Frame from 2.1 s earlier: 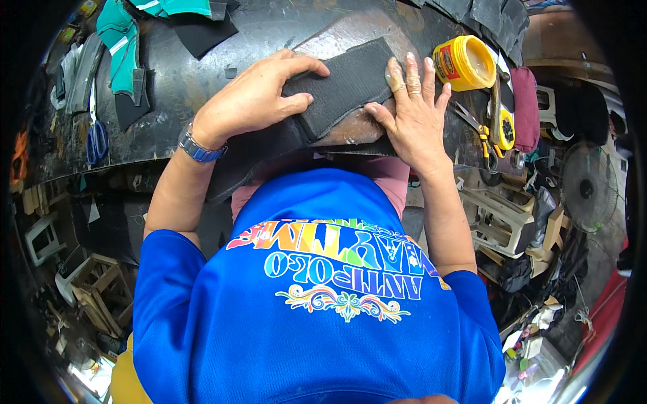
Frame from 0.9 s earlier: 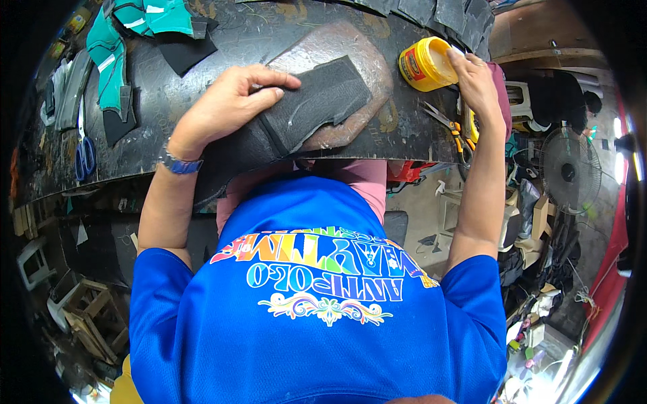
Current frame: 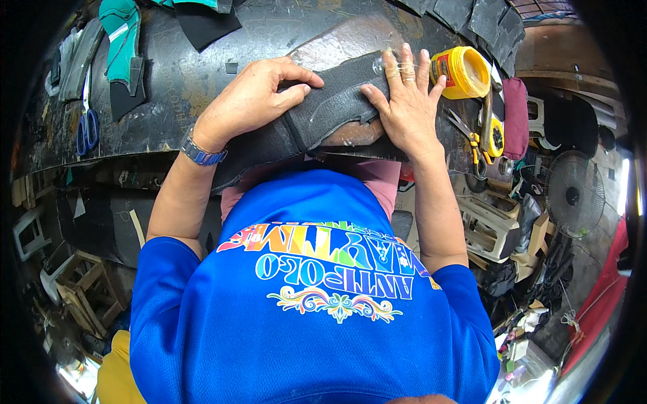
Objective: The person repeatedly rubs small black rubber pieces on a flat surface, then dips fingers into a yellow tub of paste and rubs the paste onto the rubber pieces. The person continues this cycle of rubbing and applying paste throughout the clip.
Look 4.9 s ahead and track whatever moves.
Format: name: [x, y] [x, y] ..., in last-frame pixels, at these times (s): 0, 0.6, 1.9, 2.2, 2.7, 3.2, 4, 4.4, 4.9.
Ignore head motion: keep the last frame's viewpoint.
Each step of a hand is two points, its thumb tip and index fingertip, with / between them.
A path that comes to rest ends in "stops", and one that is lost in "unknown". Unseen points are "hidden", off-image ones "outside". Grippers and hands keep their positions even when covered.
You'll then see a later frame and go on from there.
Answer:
black rubber piece: [298, 121] [296, 124] [299, 122] [298, 117] [337, 88] [366, 97] [359, 87] [358, 63] [348, 65]
left hand: [304, 89]/[315, 82] [304, 88]/[316, 84] [303, 85]/[315, 82] [312, 76]/[328, 72] [370, 54]/[362, 63] [379, 47]/[392, 61] [381, 27]/[394, 42] [391, 28]/[392, 24] [374, 31]/[375, 8]
right hand: [361, 90]/[389, 53] [335, 121]/[331, 79] [354, 122]/[370, 84] [404, 129]/[395, 106] [486, 54]/[482, 72] [463, 101]/[420, 63] [384, 127]/[385, 77] [367, 95]/[374, 60] [351, 121]/[348, 83]

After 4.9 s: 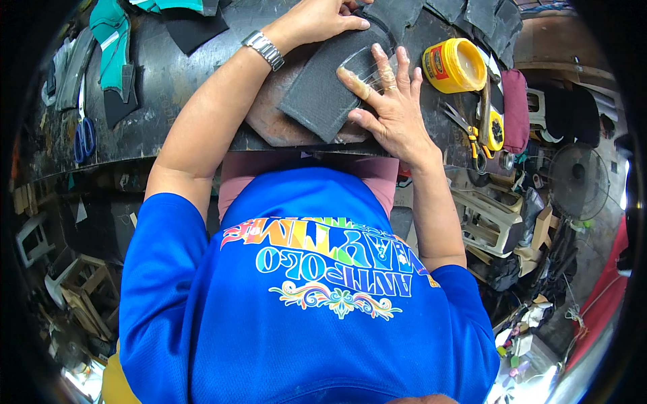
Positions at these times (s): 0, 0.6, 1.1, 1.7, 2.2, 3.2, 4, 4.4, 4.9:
left hand: [365, 25]/[365, 2] [366, 26]/[369, 8] [368, 26]/[374, 9] [368, 18]/[376, 6] [362, 19]/[377, 4] [354, 23]/[374, 7] [355, 22]/[371, 7] [351, 23]/[368, 7] [349, 21]/[369, 5]
right hand: [343, 118]/[339, 79] [383, 85]/[386, 54] [360, 101]/[365, 67] [473, 54]/[482, 59] [457, 84]/[462, 82] [388, 106]/[369, 77] [470, 54]/[477, 61] [475, 72]/[487, 92] [323, 97]/[327, 53]

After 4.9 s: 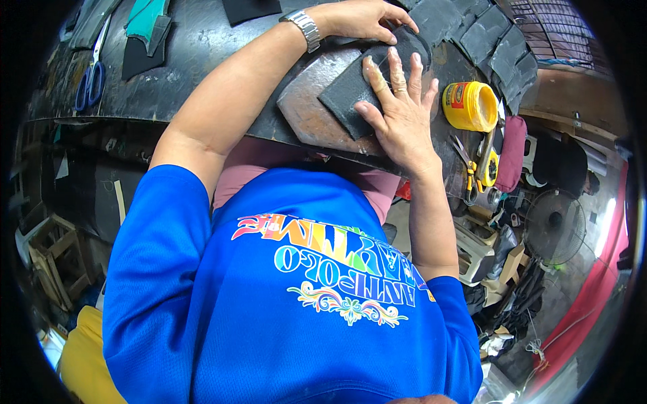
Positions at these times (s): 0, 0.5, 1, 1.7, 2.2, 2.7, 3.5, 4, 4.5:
black rubber piece: [379, 71] [384, 65] [378, 73] [383, 65] [376, 77] [375, 77] [388, 65] [406, 71] [387, 13]
left hand: [392, 41]/[413, 32] [391, 42]/[413, 32] [392, 42]/[413, 32] [391, 42]/[413, 33] [390, 42]/[412, 32] [389, 42]/[411, 32] [392, 42]/[414, 33] [411, 51]/[454, 28] outside
right hand: [352, 106]/[365, 65] [329, 146]/[328, 94] [349, 143]/[351, 104] [325, 142]/[325, 95] [372, 156]/[372, 117] [383, 128]/[394, 94] [314, 140]/[329, 84] [421, 151]/[453, 129] [433, 144]/[473, 139]

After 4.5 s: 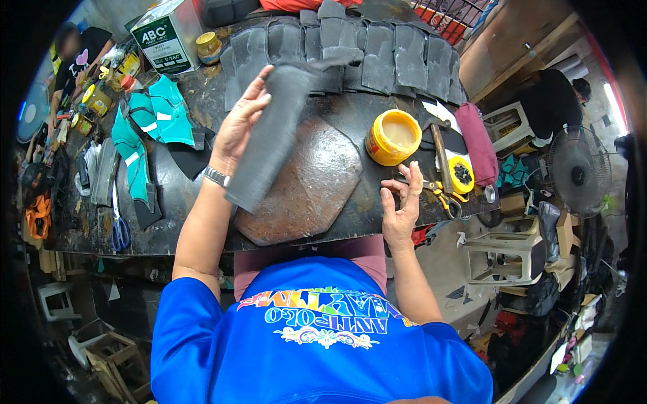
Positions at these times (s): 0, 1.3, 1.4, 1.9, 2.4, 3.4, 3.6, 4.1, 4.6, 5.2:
black rubber piece: [278, 116] [322, 146] [320, 145] [353, 167] [379, 27] [298, 70] stops
black piece with teal facing: [174, 113] [174, 113] [174, 113] [174, 113] [174, 113] [174, 113] [174, 113] [183, 81] [174, 87] [241, 138]
teal and black shoe upper: [132, 157] [132, 157] [132, 157] [132, 157] [132, 157] [132, 157] [132, 157] [124, 137] [123, 126] [134, 156]
left hand: [274, 99]/[275, 69] [308, 112]/[307, 93] [320, 84]/[320, 67] [329, 60]/[325, 51] [314, 143]/[317, 127] [265, 139]/[268, 121] [168, 130]/[172, 113] [163, 86]/[165, 79] [149, 59]/[152, 52] [209, 121]/[212, 115]
right hand: [382, 191]/[414, 163] [347, 184]/[388, 125] [347, 183]/[387, 124] [399, 183]/[449, 119] [411, 17]/outside [387, 140]/[425, 82] [373, 181]/[411, 128] [367, 186]/[406, 136] [322, 209]/[350, 155] [263, 151]/[248, 100]

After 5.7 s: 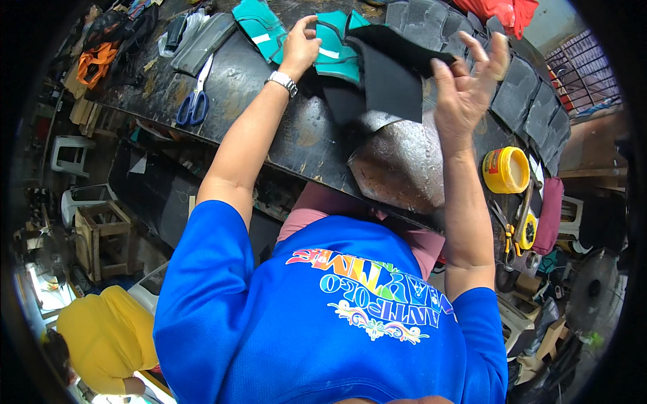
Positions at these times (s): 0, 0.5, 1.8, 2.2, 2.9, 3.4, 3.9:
black piece with teal facing: [392, 66] [439, 121] [387, 159] [382, 167] [376, 168] [379, 163] [409, 169]
teal and black shoe upper: [265, 32] [251, 30] [291, 42] stops
left hand: [317, 38]/[312, 19] [322, 11]/outside [407, 147]/[412, 126] [400, 151]/[410, 132] [392, 143]/[405, 130] [394, 137]/[402, 126] outside
right hand: [439, 62]/[501, 38] [525, 128]/[526, 112] [507, 176]/[515, 202] [444, 160]/[453, 139] [415, 176]/[427, 139] [429, 202]/[451, 164] [495, 181]/[542, 181]

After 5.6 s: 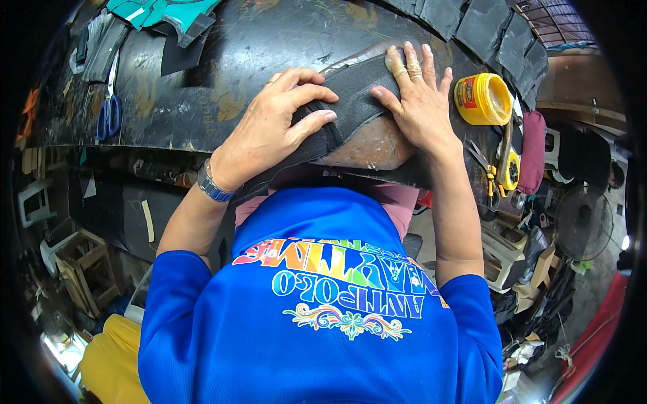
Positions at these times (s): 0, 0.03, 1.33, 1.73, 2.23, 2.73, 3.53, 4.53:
black piece with teal facing: [339, 106] [338, 106] [332, 125] [363, 132] [364, 133] [381, 80] [379, 83] [384, 91]
left hand: [327, 118]/[329, 97] [327, 118]/[329, 97] [345, 109]/[355, 74] [385, 67]/[394, 78] [378, 74]/[386, 79] [405, 35]/[402, 38] [376, 56]/[381, 14] [392, 59]/[425, 13]
right hand: [371, 91]/[394, 51] [369, 93]/[389, 51] [405, 135]/[392, 116] [444, 151]/[410, 89] [387, 159]/[386, 99] [425, 141]/[410, 121] [430, 94]/[436, 63] [454, 146]/[439, 130]

